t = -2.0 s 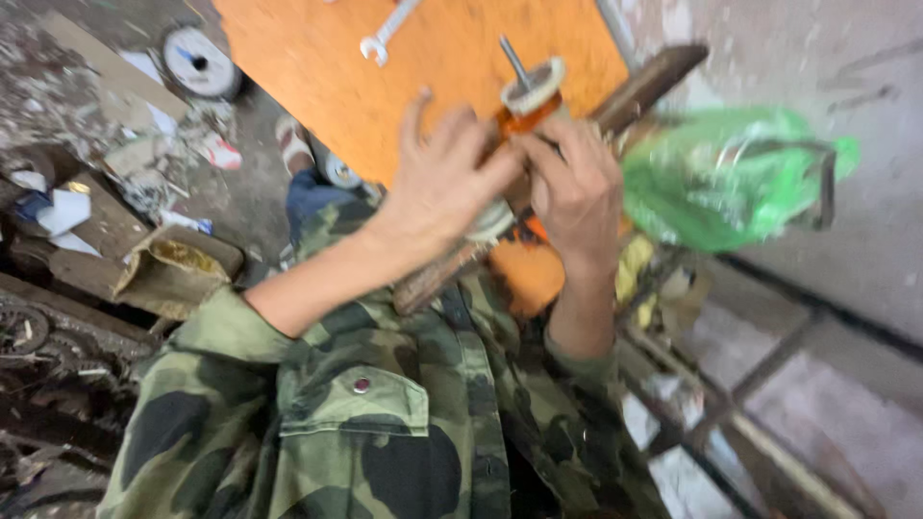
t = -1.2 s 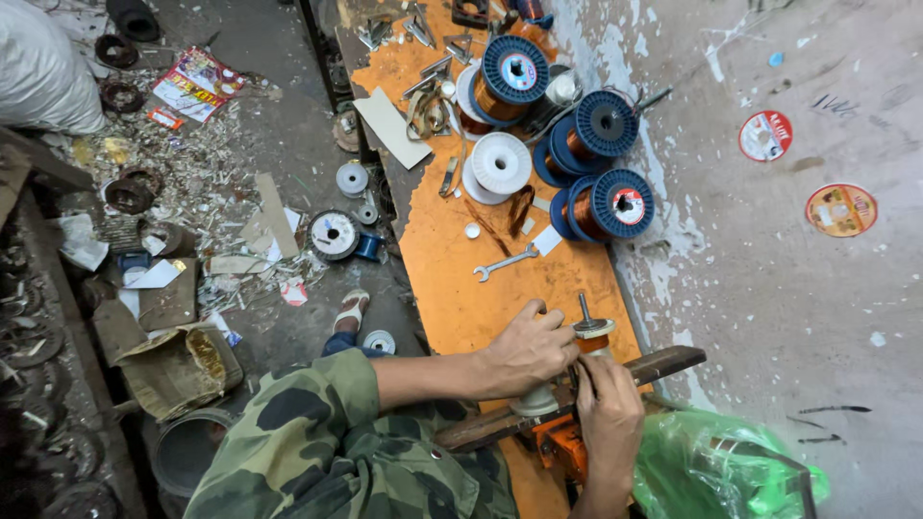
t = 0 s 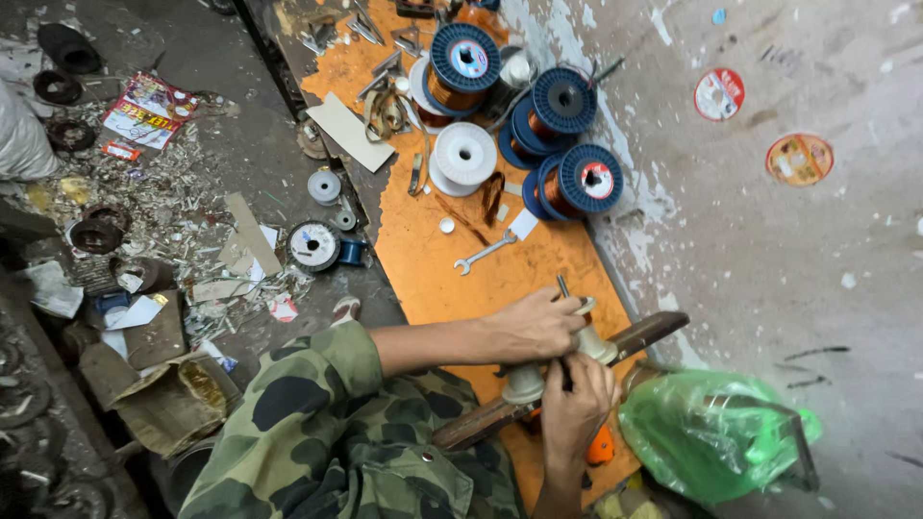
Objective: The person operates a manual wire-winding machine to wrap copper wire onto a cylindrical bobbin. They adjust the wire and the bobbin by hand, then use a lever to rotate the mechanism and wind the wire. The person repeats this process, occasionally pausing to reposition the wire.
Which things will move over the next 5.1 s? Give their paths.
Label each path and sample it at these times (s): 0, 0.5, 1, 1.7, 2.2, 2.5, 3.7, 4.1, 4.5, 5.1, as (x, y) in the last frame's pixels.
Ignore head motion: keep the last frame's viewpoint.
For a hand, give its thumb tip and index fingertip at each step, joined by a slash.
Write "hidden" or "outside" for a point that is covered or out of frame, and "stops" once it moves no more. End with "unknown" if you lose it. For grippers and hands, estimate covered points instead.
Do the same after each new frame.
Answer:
left hand: (560, 347)/(555, 341) (536, 350)/(555, 341) (524, 365)/(551, 353) (536, 341)/(558, 328) (520, 349)/(551, 343) (526, 358)/(548, 347) (524, 347)/(546, 333) (527, 344)/(555, 333) (520, 361)/(544, 351) (524, 348)/(548, 340)
right hand: (557, 361)/(567, 355) (541, 372)/(555, 365) (553, 358)/(572, 344) (541, 362)/(554, 356) (563, 362)/(573, 350) (550, 348)/(561, 340) (554, 355)/(563, 351) (554, 361)/(562, 355) (546, 346)/(557, 338) (560, 359)/(567, 346)

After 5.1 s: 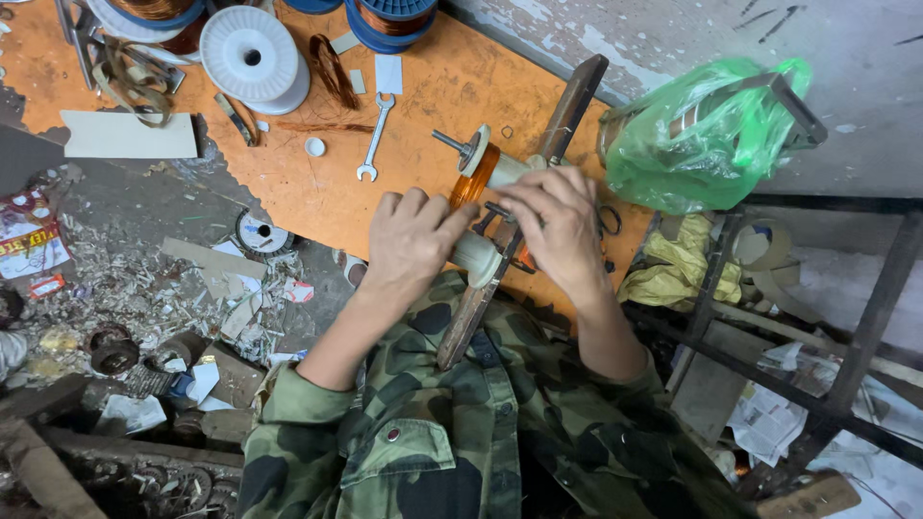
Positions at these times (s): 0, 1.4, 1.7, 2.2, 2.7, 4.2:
left hand: (457, 228)/(472, 204) (458, 214)/(460, 203) (323, 157)/(318, 153) (464, 216)/(436, 156) (434, 176)/(423, 151) (470, 167)/(466, 149)
right hand: (501, 207)/(498, 190) (612, 217)/(616, 206) (646, 220)/(646, 211) (592, 212)/(587, 203) (590, 212)/(584, 206) (491, 191)/(493, 176)

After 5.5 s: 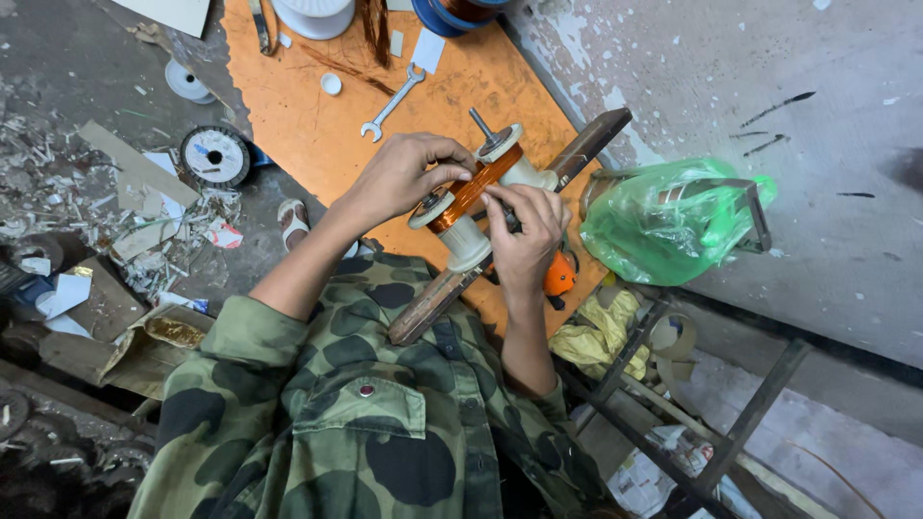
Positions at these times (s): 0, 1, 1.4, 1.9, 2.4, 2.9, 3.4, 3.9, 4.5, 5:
orange crank handle of the winding machine: (559, 301) (559, 301) (559, 301) (559, 301) (559, 301) (559, 301) (559, 301) (559, 301) (558, 295) (540, 288)
left hand: (469, 176)/(468, 164) (475, 218)/(464, 174) (463, 215)/(459, 183) (464, 215)/(457, 178) (463, 211)/(452, 177) (464, 210)/(450, 175) (432, 227)/(430, 184) (407, 267)/(419, 262) (398, 251)/(407, 247) (390, 252)/(394, 252)
right hand: (483, 197)/(491, 187) (483, 160)/(501, 131) (478, 164)/(494, 140) (493, 157)/(511, 132) (489, 175)/(536, 133) (516, 163)/(541, 136) (603, 268)/(613, 249) (612, 281)/(611, 269) (567, 287)/(577, 262) (516, 268)/(539, 275)

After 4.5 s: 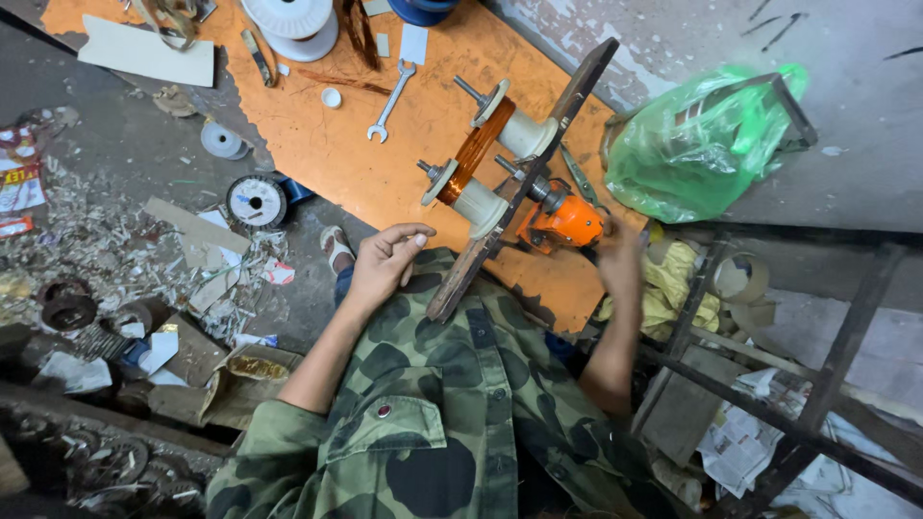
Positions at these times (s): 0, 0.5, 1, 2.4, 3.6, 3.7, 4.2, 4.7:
wooden winding arm with white bobbins and copper wire coil: (502, 173) (512, 168) (515, 170) (523, 160) (513, 174) (523, 177) (527, 167) (524, 154)
orange crank handle of the winding machine: (594, 251) (576, 244) (571, 243) (574, 266) (621, 254) (628, 248) (633, 220) (611, 199)
left hand: (423, 238)/(432, 234) (417, 242)/(421, 242) (422, 247)/(424, 248) (419, 234)/(422, 233) (429, 211)/(432, 214) stops
right hand: (604, 243)/(609, 215) (547, 235)/(573, 238) (551, 236)/(575, 237) (543, 266)/(564, 278) (668, 232)/(656, 262) (676, 222)/(660, 252) (672, 167)/(659, 198) (611, 161)/(612, 187)

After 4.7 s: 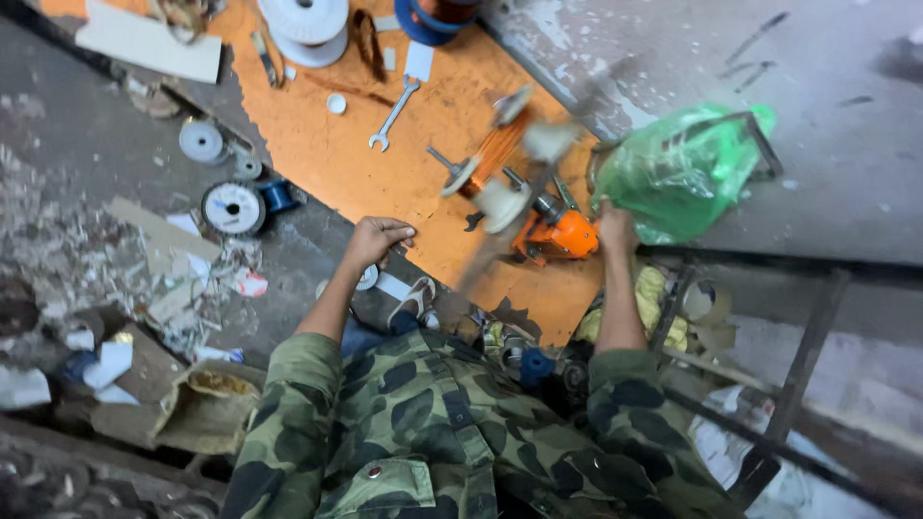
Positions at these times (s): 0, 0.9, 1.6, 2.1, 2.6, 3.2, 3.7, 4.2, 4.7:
orange crank handle of the winding machine: (597, 219) (570, 280) (617, 247) (600, 229) (565, 274) (620, 255) (604, 232) (573, 276) (624, 250)
right hand: (598, 184)/(597, 209) (588, 265)/(574, 296) (675, 206)/(658, 232) (604, 182)/(604, 204) (573, 259)/(557, 286) (672, 220)/(655, 245) (600, 185)/(605, 209) (580, 265)/(566, 295) (676, 212)/(657, 237)

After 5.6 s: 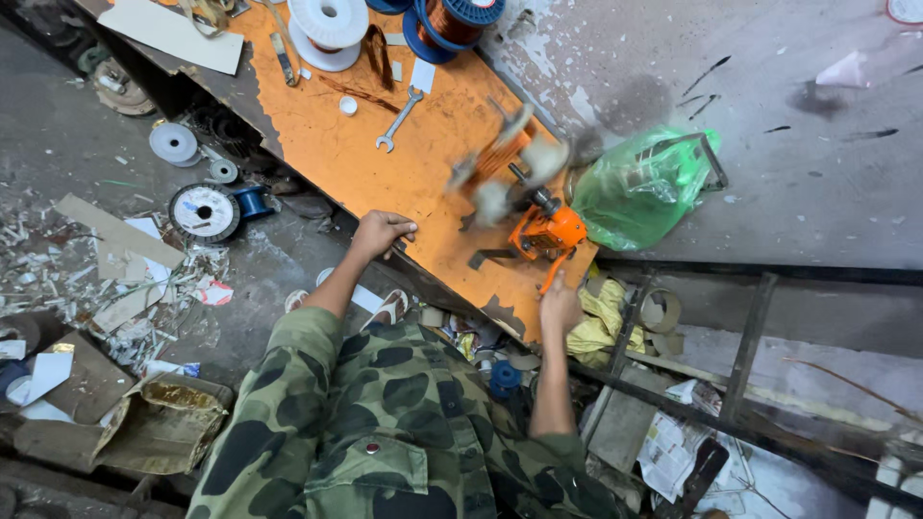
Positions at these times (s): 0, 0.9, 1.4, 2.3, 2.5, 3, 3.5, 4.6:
orange crank handle of the winding machine: (554, 271) (586, 226) (553, 270) (584, 226) (562, 251) (566, 271) (601, 237) (587, 264)
right hand: (562, 261)/(542, 290) (601, 181)/(595, 210) (560, 259)/(547, 282) (599, 184)/(600, 212) (553, 200)/(552, 223) (585, 267)/(576, 297) (643, 196)/(625, 217) (630, 244)/(615, 268)

